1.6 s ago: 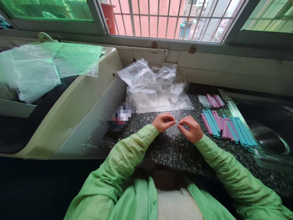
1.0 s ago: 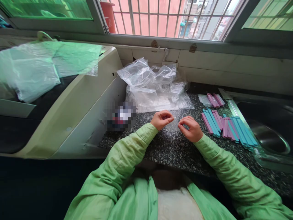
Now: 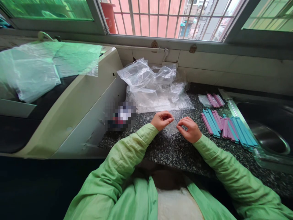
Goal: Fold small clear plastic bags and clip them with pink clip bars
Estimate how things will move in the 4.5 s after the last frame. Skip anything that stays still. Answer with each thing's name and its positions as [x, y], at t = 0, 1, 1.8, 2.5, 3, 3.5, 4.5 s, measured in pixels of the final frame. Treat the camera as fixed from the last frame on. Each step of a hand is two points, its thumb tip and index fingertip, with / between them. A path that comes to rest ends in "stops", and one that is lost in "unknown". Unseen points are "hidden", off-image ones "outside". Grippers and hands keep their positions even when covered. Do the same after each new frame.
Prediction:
small clear plastic bag: [173, 126] [172, 124] [172, 126] [174, 124] [175, 129] [176, 128] [174, 120]
right hand: [177, 125]/[178, 128] [176, 126]/[178, 128] [177, 125]/[178, 128] [179, 123]/[180, 127] [180, 123]/[180, 126] [180, 122]/[181, 125] [201, 114]/[204, 118]

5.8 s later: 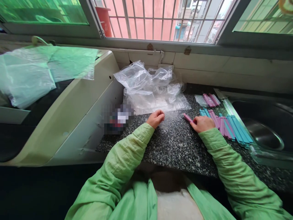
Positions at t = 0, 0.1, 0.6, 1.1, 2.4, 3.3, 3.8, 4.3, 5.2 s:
small clear plastic bag: [168, 120] [169, 120] [171, 125] [170, 126] stops
pink hinged clip bar: [190, 120] [190, 117] [175, 121] stops
left hand: [164, 115]/[163, 117] [165, 115]/[164, 117] [170, 120]/[170, 120] [169, 122]/[168, 121] [172, 115]/[168, 124] stops
right hand: [190, 122]/[194, 123] [189, 118]/[192, 119] [176, 123]/[176, 123] [175, 123]/[175, 123] [176, 126]/[177, 126] [176, 125]/[177, 126] [176, 125]/[177, 125] [177, 126]/[177, 126] [179, 124]/[179, 124]

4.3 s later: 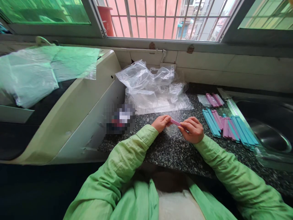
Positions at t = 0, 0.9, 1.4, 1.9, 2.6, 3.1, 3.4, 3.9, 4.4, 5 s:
small clear plastic bag: [173, 129] [173, 128] [173, 128] [173, 127] [171, 126] [171, 125] [170, 124] [169, 123] [168, 122] [166, 121]
pink hinged clip bar: [178, 124] [179, 123] [179, 122] [180, 122] [182, 122] [185, 122] [186, 122] [187, 121] [188, 120] [189, 119]
left hand: [174, 116]/[171, 123] [174, 116]/[170, 124] [174, 116]/[169, 123] [173, 115]/[169, 123] [172, 113]/[168, 121] [170, 113]/[167, 120] [169, 112]/[167, 119] [169, 110]/[166, 118] [167, 108]/[164, 116] [164, 106]/[162, 115]
right hand: [179, 126]/[179, 126] [181, 124]/[181, 124] [182, 124]/[182, 123] [183, 124]/[184, 122] [187, 123]/[187, 121] [189, 122]/[190, 120] [190, 121]/[191, 120] [193, 121]/[196, 121] [196, 120]/[198, 120] [199, 121]/[201, 119]

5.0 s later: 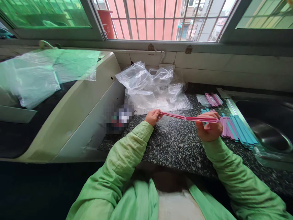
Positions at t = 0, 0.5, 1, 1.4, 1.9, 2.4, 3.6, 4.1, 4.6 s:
small clear plastic bag: [164, 120] [164, 120] [165, 120] [165, 120] [165, 120] [166, 121] [171, 120] [170, 123] [168, 123]
left hand: [163, 106]/[161, 115] [162, 106]/[160, 114] [163, 106]/[160, 115] [164, 106]/[161, 115] [164, 107]/[161, 116] [165, 108]/[162, 116] [170, 118]/[165, 118] [170, 118]/[166, 119] [168, 115]/[164, 119]
right hand: [197, 120]/[198, 119] [200, 119]/[200, 118] [200, 119]/[199, 118] [195, 120]/[195, 119] [186, 120]/[187, 119] [184, 120]/[185, 119] [188, 117]/[189, 116] [183, 120]/[184, 120] [181, 122]/[182, 121]

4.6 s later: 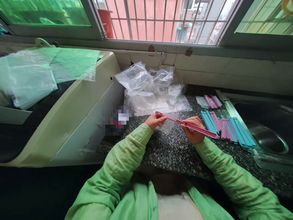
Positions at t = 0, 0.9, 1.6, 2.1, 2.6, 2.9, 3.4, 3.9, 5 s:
pink hinged clip bar: [185, 123] [181, 124] [180, 123] [180, 123] [175, 119] [172, 119] stops
right hand: [181, 124]/[182, 123] [178, 126]/[180, 124] [180, 125]/[181, 123] [180, 125]/[180, 123] [180, 123]/[179, 120] [180, 123]/[179, 119] [179, 123]/[177, 119] [179, 125]/[176, 121] [178, 125]/[176, 122]

